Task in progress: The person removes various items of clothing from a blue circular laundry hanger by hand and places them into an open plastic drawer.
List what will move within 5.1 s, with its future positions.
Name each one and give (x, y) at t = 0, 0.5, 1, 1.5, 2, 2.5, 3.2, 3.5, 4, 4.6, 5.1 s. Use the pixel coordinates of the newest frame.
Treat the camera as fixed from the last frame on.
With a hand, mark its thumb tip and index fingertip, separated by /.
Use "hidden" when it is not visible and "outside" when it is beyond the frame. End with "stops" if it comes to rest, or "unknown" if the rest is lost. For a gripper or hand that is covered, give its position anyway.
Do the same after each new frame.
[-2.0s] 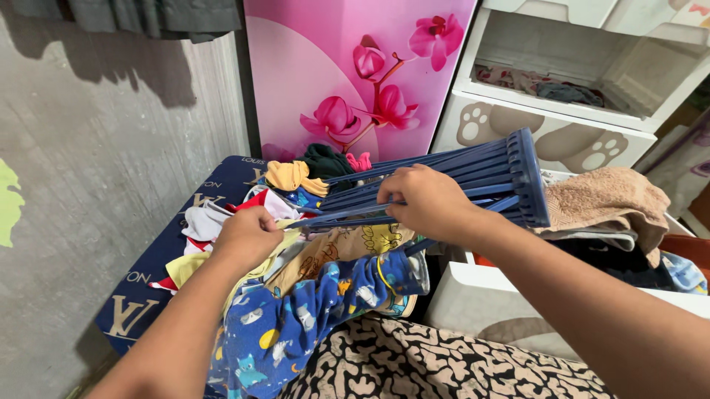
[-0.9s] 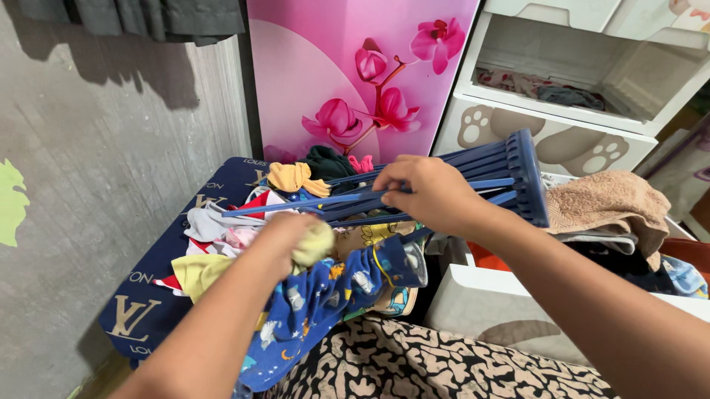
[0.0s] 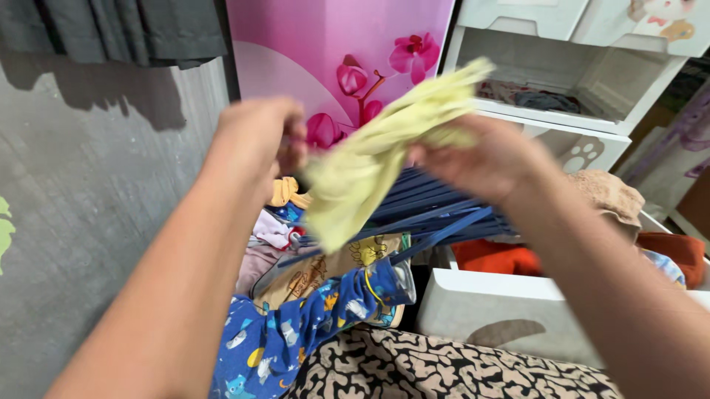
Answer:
blue circular laundry hanger: (427, 208) (427, 208) (420, 197) (407, 197) (415, 200) (418, 192) (436, 204) (436, 204) (436, 204) (402, 199) (396, 203)
pale yellow garment: (383, 150) (525, 189) (525, 189) (525, 189) (525, 189) (525, 189) (525, 189) (525, 189) hidden hidden hidden
blue animal-print pajama top: (291, 327) (291, 326) (228, 237) (235, 240) (265, 275) (187, 246) (372, 104) (500, 68) (537, 167) (514, 161) (514, 161)
beige dinosaur-print pants: (327, 268) (327, 268) (327, 268) (327, 268) (327, 268) (327, 268) (327, 268) (327, 268) (327, 268) (332, 289) (325, 295)
left hand: (296, 107)/(298, 117) (268, 301)/(238, 294) (157, 142)/(147, 157) (211, 181)/(190, 196) (347, 192)/(336, 178) (58, 184)/(60, 187) (329, 42)/(343, 42) (337, 90)/(344, 87) (326, 220)/(327, 222) (284, 276)/(275, 266) (283, 268)/(277, 269)
right hand: (450, 102)/(425, 108) (562, 148)/(571, 118) (409, 217)/(405, 205) (399, 188)/(397, 179) (407, 198)/(405, 190) (404, 208)/(403, 194) (359, 160)/(338, 157) outside (571, 153)/(573, 138) (411, 240)/(389, 237) (413, 238)/(387, 227)

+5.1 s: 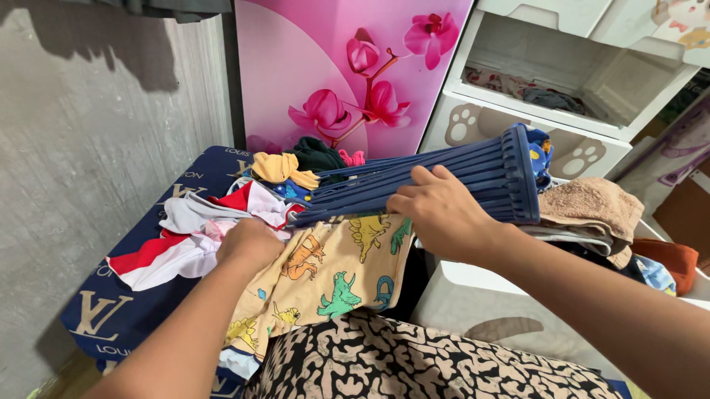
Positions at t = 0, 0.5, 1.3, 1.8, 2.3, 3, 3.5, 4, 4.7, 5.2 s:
blue circular laundry hanger: (427, 183) (438, 179) (428, 187) (463, 190) (463, 190) (459, 173) (445, 158) (449, 130) (483, 159) (441, 183)
beige dinosaur-print pants: (322, 277) (339, 263) (97, 300) (336, 175) (603, 138) (591, 200) stops
beige dinosaur-print top: hidden hidden (368, 256) (368, 256) (368, 256) (368, 256) (368, 256) (306, 224) (341, 209) (312, 273)
light pink garment: (219, 231) (219, 231) (219, 231) (219, 231) (219, 231) (219, 231) (219, 231) (205, 180) (236, 130) (254, 230)
small black garment: hidden hidden hidden hidden hidden hidden hidden hidden (338, 293) (342, 309)
left hand: (279, 247)/(272, 247) (354, 202)/(349, 183) outside (303, 50)/(298, 38) (349, 164)/(350, 158) (387, 249)/(372, 172) (369, 211)/(374, 177) (350, 151)/(352, 141) (360, 168)/(368, 162) (352, 206)/(327, 171)
right hand: (422, 224)/(396, 211) (417, 216)/(397, 192) (390, 230)/(382, 208) (382, 106)/(356, 109) (617, 110)/(591, 114) (500, 180)/(514, 139) (501, 154)/(504, 133) (530, 116)/(492, 125) (545, 110)/(515, 150) (446, 161)/(441, 154)

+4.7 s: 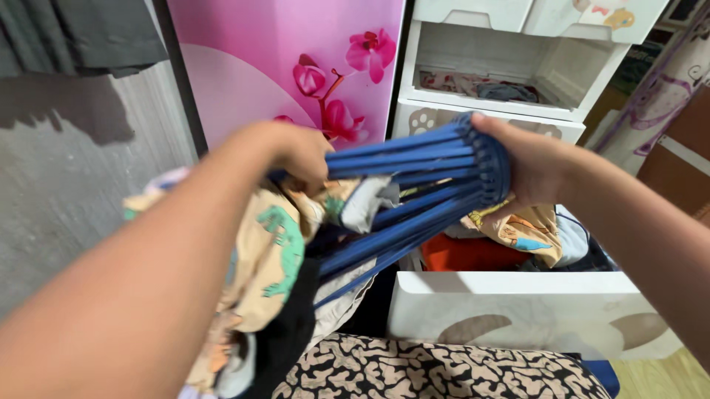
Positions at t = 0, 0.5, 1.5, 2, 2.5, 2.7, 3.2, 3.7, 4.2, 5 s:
blue circular laundry hanger: (372, 194) (369, 218) (360, 217) (343, 217) (349, 216) (353, 214) (360, 210) (364, 208) (358, 214) (365, 210)
beige dinosaur-print top: (272, 249) (228, 326) stops
light pink garment: (166, 181) (211, 272) (231, 272) (159, 296) (198, 294) (215, 283) (258, 279) (192, 254) (41, 283) (519, 151)
small black garment: (283, 332) (288, 351) stops
left hand: (309, 196)/(320, 188) (311, 233)/(281, 202) (214, 276)/(215, 267) (188, 236)/(192, 223) (228, 230)/(234, 216) (248, 214)/(256, 202) (301, 202)/(301, 193) (178, 176)/(188, 159) (113, 176)/(117, 162) (247, 250)/(247, 252)
right hand: (477, 118)/(460, 157) (392, 178)/(386, 172) (383, 204)/(370, 193) (361, 205)/(358, 189) (370, 211)/(363, 201) (371, 209)/(362, 201) (380, 207)/(370, 202) (381, 211)/(372, 208) (341, 251)/(324, 210) (562, 119)/(581, 80)

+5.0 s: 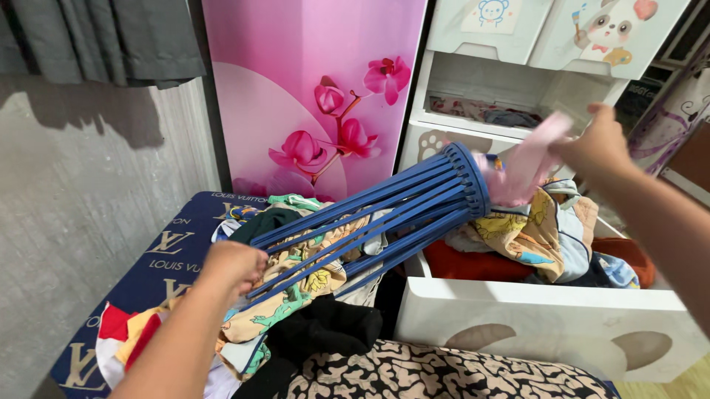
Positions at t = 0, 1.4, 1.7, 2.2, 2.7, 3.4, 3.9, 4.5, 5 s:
blue circular laundry hanger: (377, 219) (388, 220) (375, 223) (380, 219) (382, 222) (397, 221) (379, 215) (376, 214) (374, 202)
beige dinosaur-print top: (297, 283) (272, 267) (274, 269) (282, 257) (60, 352) (399, 100) (583, 181) (555, 202) (555, 202)
light pink garment: (524, 166) (502, 196) stops
left hand: (264, 254)/(264, 256) (242, 217)/(245, 220) (274, 206)/(271, 203) (273, 202)/(272, 187) (24, 228)/(12, 215) (343, 170)/(351, 158) (391, 268)/(375, 204) (360, 266)/(355, 231) (349, 249)/(347, 241)
right hand: (563, 137)/(581, 103) (374, 213)/(374, 209) (394, 209)/(396, 203) (384, 215)/(385, 206) (366, 219)/(375, 212) (523, 29)/(493, 34) (569, 177)/(579, 186) (447, 193)/(456, 161) (461, 163)/(462, 178)

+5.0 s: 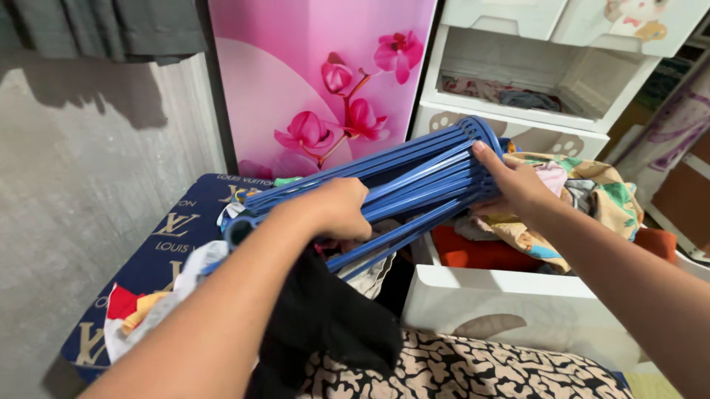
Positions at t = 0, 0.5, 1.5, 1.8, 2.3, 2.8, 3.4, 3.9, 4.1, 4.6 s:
blue circular laundry hanger: (383, 188) (405, 186) (380, 195) (388, 195) (381, 191) (381, 191) (381, 191) (383, 192) (393, 183) (389, 186)
small black garment: (322, 316) (311, 302) (283, 232) (314, 248) (388, 215) (559, 192) (544, 215) stops
white shirt with red trim: (133, 316) (133, 316) (133, 316) (133, 316) (133, 316) (133, 316) (209, 311) (224, 291) (228, 286) (282, 253)
left hand: (355, 238)/(353, 230) (353, 227)/(358, 198) (265, 188)/(234, 182) (314, 188)/(312, 171) (388, 142)/(390, 127) (308, 211)/(314, 213) (277, 281)/(262, 269) (290, 227)/(279, 232) (348, 204)/(339, 210) (243, 130)/(246, 152)
right hand: (478, 149)/(477, 166) (478, 137)/(503, 123) (425, 183)/(426, 164) (413, 170)/(404, 161) (413, 145)/(396, 120) (573, 149)/(566, 134) (472, 176)/(474, 164) (376, 240)/(369, 229) (382, 227)/(376, 220) (378, 225)/(368, 213)

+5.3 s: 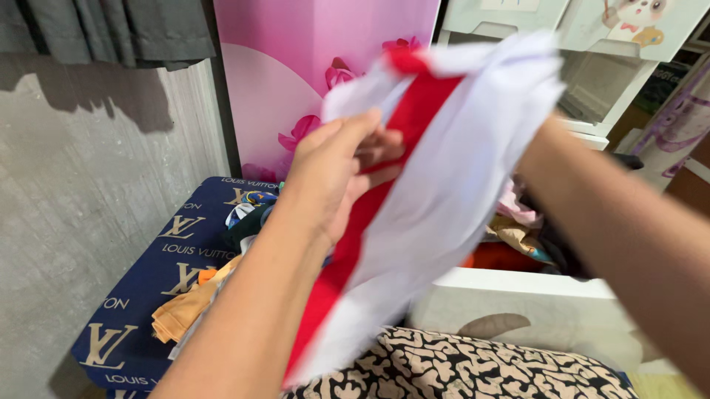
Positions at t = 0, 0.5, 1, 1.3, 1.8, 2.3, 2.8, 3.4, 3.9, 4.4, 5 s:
blue circular laundry hanger: (384, 188) (380, 189) (380, 189) (380, 189) (380, 189) (387, 195) (371, 193) (382, 191) (377, 175) (385, 189) (383, 182)
white shirt with red trim: (433, 177) (530, 175) (506, 214) (498, 218) (498, 220) (499, 210) stops
light gray garment: (267, 240) (267, 240) (267, 240) (269, 253) (272, 269) (233, 244) (259, 242) (386, 256) (389, 221) (558, 149) (513, 219)
left hand: (373, 119)/(381, 130) (368, 190)/(370, 193) (330, 209)/(332, 209) (287, 234)/(288, 233) (275, 260)/(258, 247) (203, 190)/(210, 182) (237, 188)/(245, 187) (359, 200)/(371, 200) (354, 186)/(364, 184) (402, 232)/(404, 223) (392, 204)/(374, 185)
right hand: (444, 70)/(431, 60) (571, 105)/(565, 94) (479, 116)/(489, 85) (493, 227)/(500, 222) (485, 236)/(486, 236) (389, 194)/(380, 176) (390, 181)/(383, 172) (390, 174)/(399, 168) (416, 204)/(412, 187) (603, 78)/(604, 71) (456, 163)/(464, 156)

